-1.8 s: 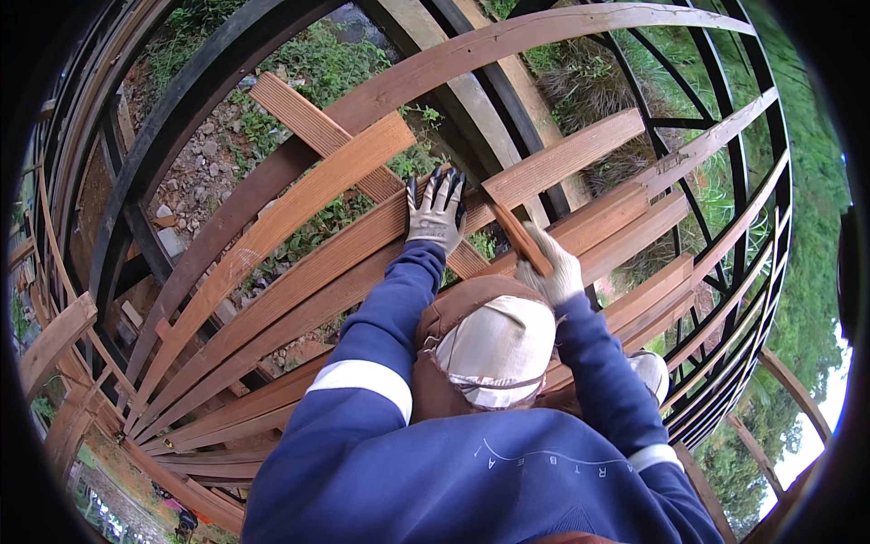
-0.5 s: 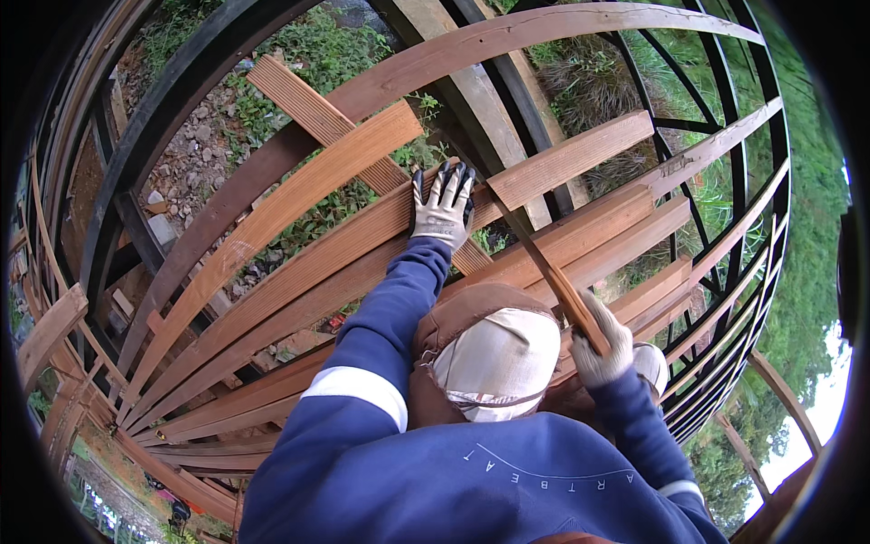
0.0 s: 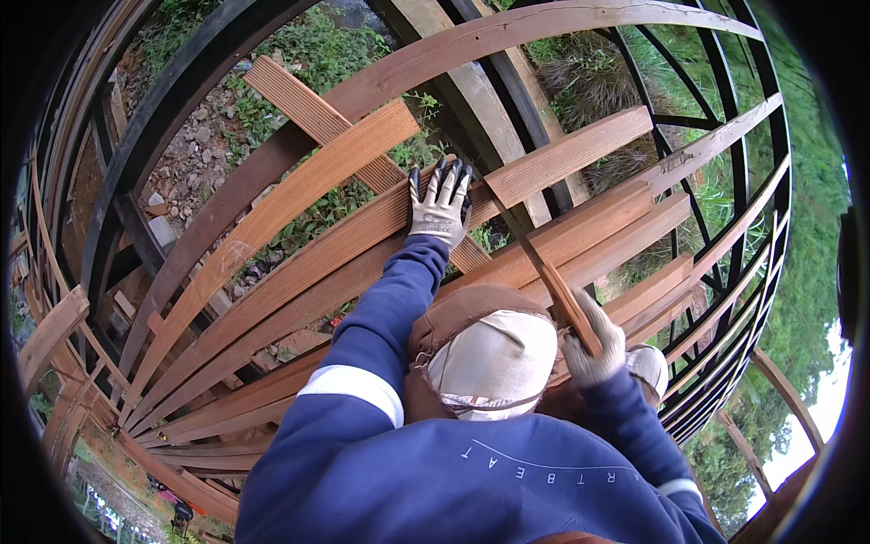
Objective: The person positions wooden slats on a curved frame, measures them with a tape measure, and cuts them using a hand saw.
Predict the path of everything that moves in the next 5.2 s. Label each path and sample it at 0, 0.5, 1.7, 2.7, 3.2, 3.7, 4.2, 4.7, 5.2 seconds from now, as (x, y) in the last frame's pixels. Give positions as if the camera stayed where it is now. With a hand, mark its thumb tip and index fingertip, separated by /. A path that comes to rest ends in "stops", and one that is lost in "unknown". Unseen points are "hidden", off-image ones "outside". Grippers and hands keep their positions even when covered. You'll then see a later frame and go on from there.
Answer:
hand saw with wooden handle: (538, 262) (541, 263) (487, 174) (477, 177) (539, 239) (540, 242) (548, 256) stops
left hand: (466, 203)/(466, 168) (467, 205)/(467, 171) (340, 441)/(335, 418) (518, 289)/(504, 258) (513, 259)/(498, 233) (513, 248)/(493, 232) (527, 253)/(503, 238) (527, 244)/(504, 224) (527, 251)/(505, 225)
right hand: (570, 331)/(579, 292) (587, 334)/(585, 300) (497, 202)/(502, 171) (483, 208)/(493, 180) (569, 305)/(575, 255) (588, 315)/(588, 268) (597, 327)/(593, 281) (598, 334)/(597, 288) (601, 338)/(600, 294)

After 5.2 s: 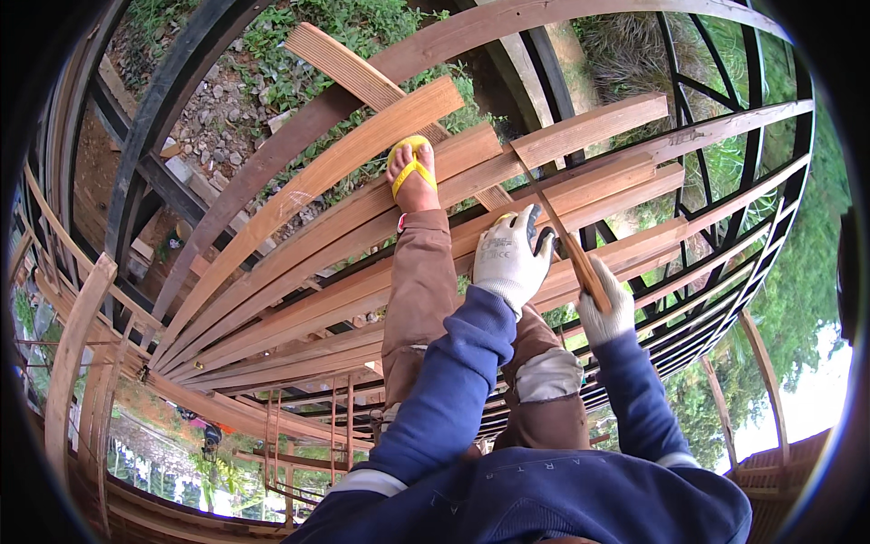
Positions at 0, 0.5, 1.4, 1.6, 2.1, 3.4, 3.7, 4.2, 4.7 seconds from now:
hand saw with wooden handle: (560, 228) (562, 232) (566, 247) (543, 185) (545, 186) (561, 233) (541, 168) (548, 172) (545, 180)
left hand: (545, 233)/(532, 208) (549, 229)/(534, 205) (546, 235)/(532, 210) (558, 238)/(544, 209) (560, 234)/(546, 207) (552, 237)/(538, 219) (566, 234)/(551, 208) stops
right hand: (588, 289)/(592, 258) (590, 293)/(595, 259) (599, 310)/(603, 276) (559, 227)/(566, 200) (561, 225)/(567, 198) (593, 297)/(596, 262) (548, 199)/(556, 176) (554, 201)/(561, 180) (560, 213)/(565, 188)

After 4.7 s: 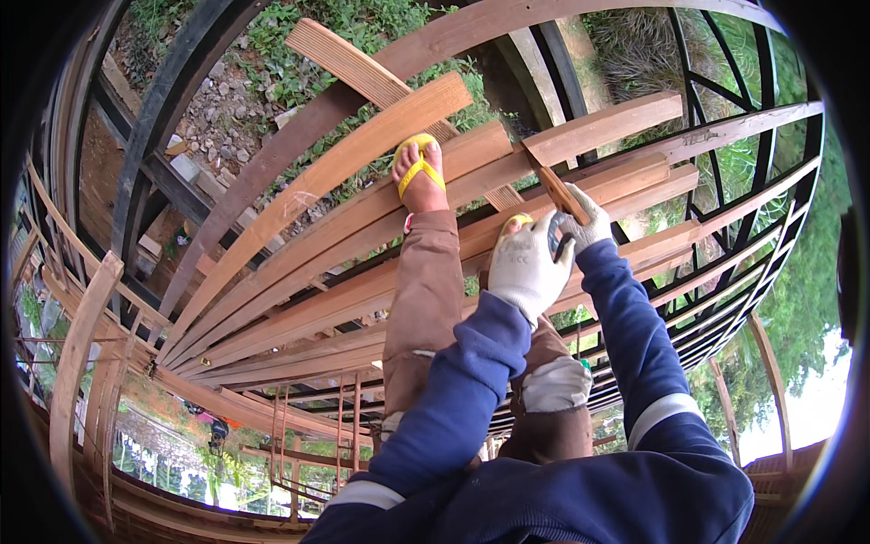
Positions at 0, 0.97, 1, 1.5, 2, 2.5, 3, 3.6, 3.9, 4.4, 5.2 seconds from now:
hand saw with wooden handle: (546, 178) (542, 168) (540, 171) (536, 168) (544, 188) (538, 182) (538, 183) (563, 241) (537, 183) (539, 187) (570, 250)
left hand: (569, 240)/(557, 214) (566, 242)/(552, 216) (567, 241)/(553, 215) (566, 239)/(553, 215) (563, 248)/(552, 221) (542, 261)/(536, 237) (545, 259)/(541, 234) (537, 246)/(531, 226) (548, 250)/(542, 224) (544, 255)/(539, 231) (540, 148)/(525, 128)
right hand: (563, 212)/(567, 186) (555, 210)/(561, 186) (547, 197)/(553, 174) (541, 202)/(549, 177) (546, 230)/(560, 203) (539, 209)/(549, 184) (537, 224)/(548, 195) (578, 292)/(586, 256) (542, 215)/(550, 190) (540, 215)/(552, 188) (572, 312)/(588, 277)

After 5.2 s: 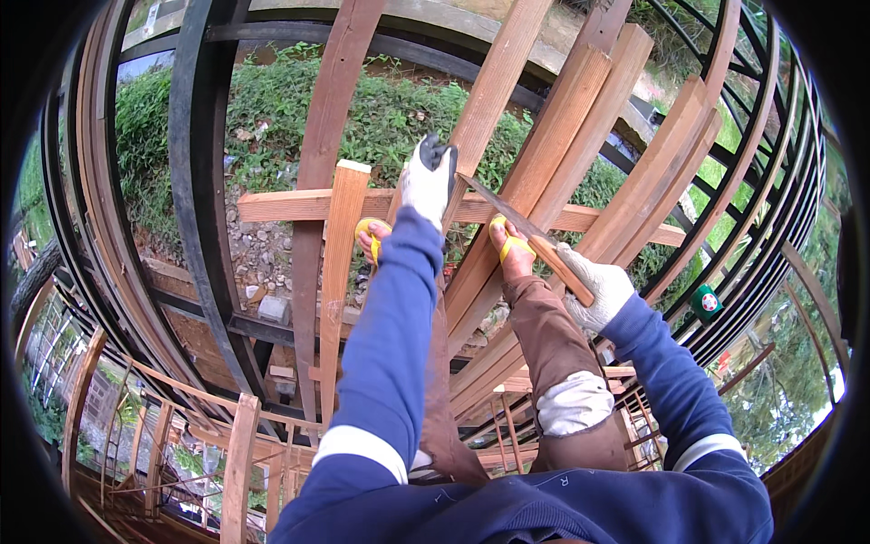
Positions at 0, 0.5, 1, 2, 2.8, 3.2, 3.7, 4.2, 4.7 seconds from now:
hand saw with wooden handle: (527, 233) (509, 204) (573, 258) (757, 277) (348, 461) (291, 331) (258, 433) (240, 444) hidden
short wooden slat end piece: (499, 71) (487, 88) (365, 103) (485, 488) (520, 417) (503, 413) (380, 502) (230, 514) hidden
left hand: (452, 152)/(435, 140) (489, 110)/(461, 111) (370, 143)/(353, 153) (502, 487)/(524, 475) (547, 426)/(551, 412) (532, 421)/(534, 404) (395, 503)/(414, 487) (375, 488)/(385, 477) (515, 443)/(523, 438)
right hand: (567, 294)/(564, 248) (538, 248)/(532, 208) (605, 334)/(610, 286) (782, 308)/(780, 275) (363, 488)/(355, 469) (336, 342)/(333, 311) (250, 447)/(246, 424) (242, 451)/(240, 444) (292, 444)/(288, 434)

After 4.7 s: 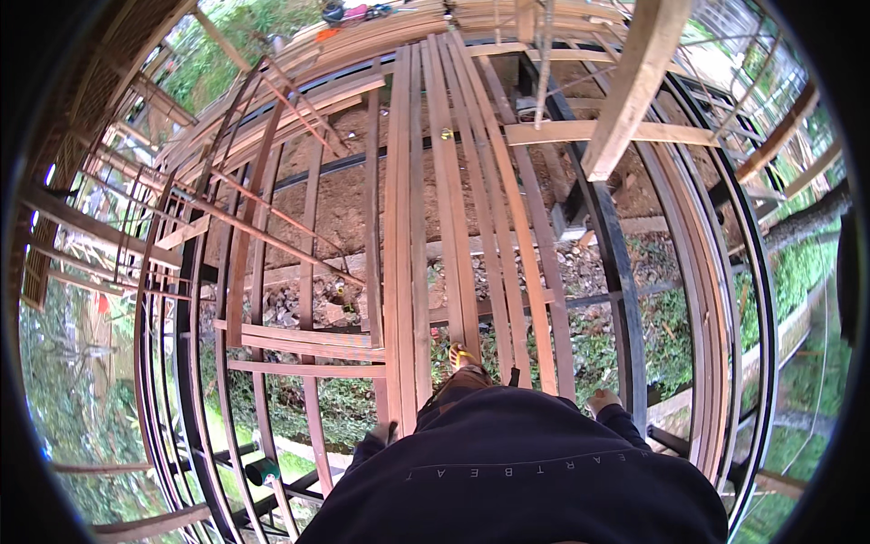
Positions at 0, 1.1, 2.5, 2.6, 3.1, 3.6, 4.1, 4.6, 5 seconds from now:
hand saw with wooden handle: hidden (598, 264) (531, 109) (521, 93) (495, 77) (472, 49) (453, 29) (396, 43) (423, 43)
left hand: (401, 428)/(397, 432) (427, 293)/(433, 299) (412, 143)/(414, 153) (411, 138)/(412, 146) (414, 134)/(414, 139) (387, 68)/(389, 73) (483, 82)/(488, 86) (492, 51)/(496, 52) (495, 62)/(499, 63)
right hand: (591, 396)/(592, 399) (603, 263)/(608, 267) (536, 113)/(538, 116) (529, 90)/(528, 91) (501, 71)/(503, 77) (491, 53)/(497, 56) (451, 27)/(454, 26) (400, 37)/(396, 42) (425, 39)/(425, 41)

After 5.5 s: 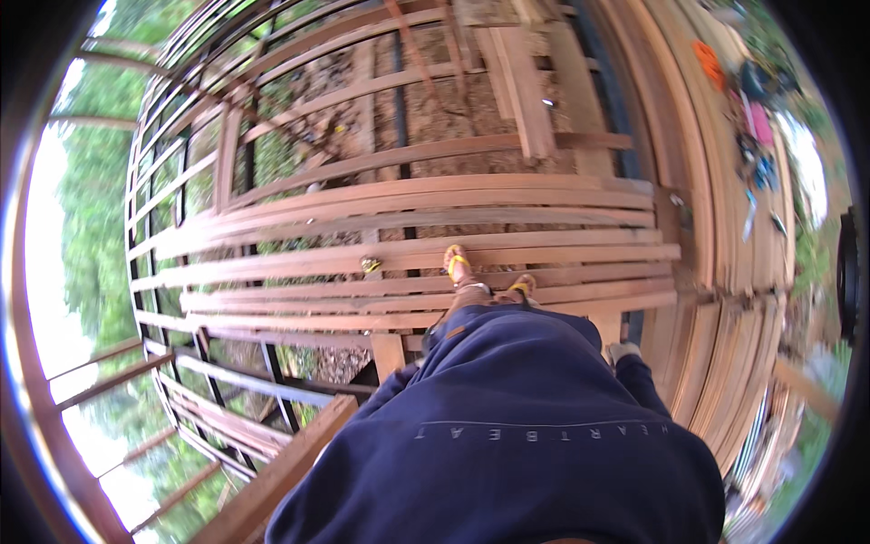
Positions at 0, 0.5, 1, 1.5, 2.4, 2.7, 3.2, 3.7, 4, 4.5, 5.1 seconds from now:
hand saw with wooden handle: (573, 278) (589, 295) (597, 289) (594, 277) (587, 254) (590, 272) (593, 300) (596, 326) (589, 319) (579, 308) (582, 314)
left hand: (423, 350)/(424, 355) (442, 300)/(446, 298) (415, 366)/(416, 366) (421, 274)/(426, 275) (428, 335)/(435, 341) (422, 309)/(429, 311) (423, 320)/(428, 323) (436, 287)/(438, 289) (423, 292)/(426, 295) (429, 269)/(434, 276) (602, 512)/(660, 509)
right hand: (609, 350)/(610, 351) (603, 286)/(602, 295) (595, 306)/(599, 299) (589, 341)/(592, 339) (602, 261)/(600, 260) (604, 298)/(601, 299) (590, 339)/(591, 336) (603, 337)/(600, 337) (595, 353)/(593, 358) (586, 316)/(584, 320) (586, 322)/(583, 325)

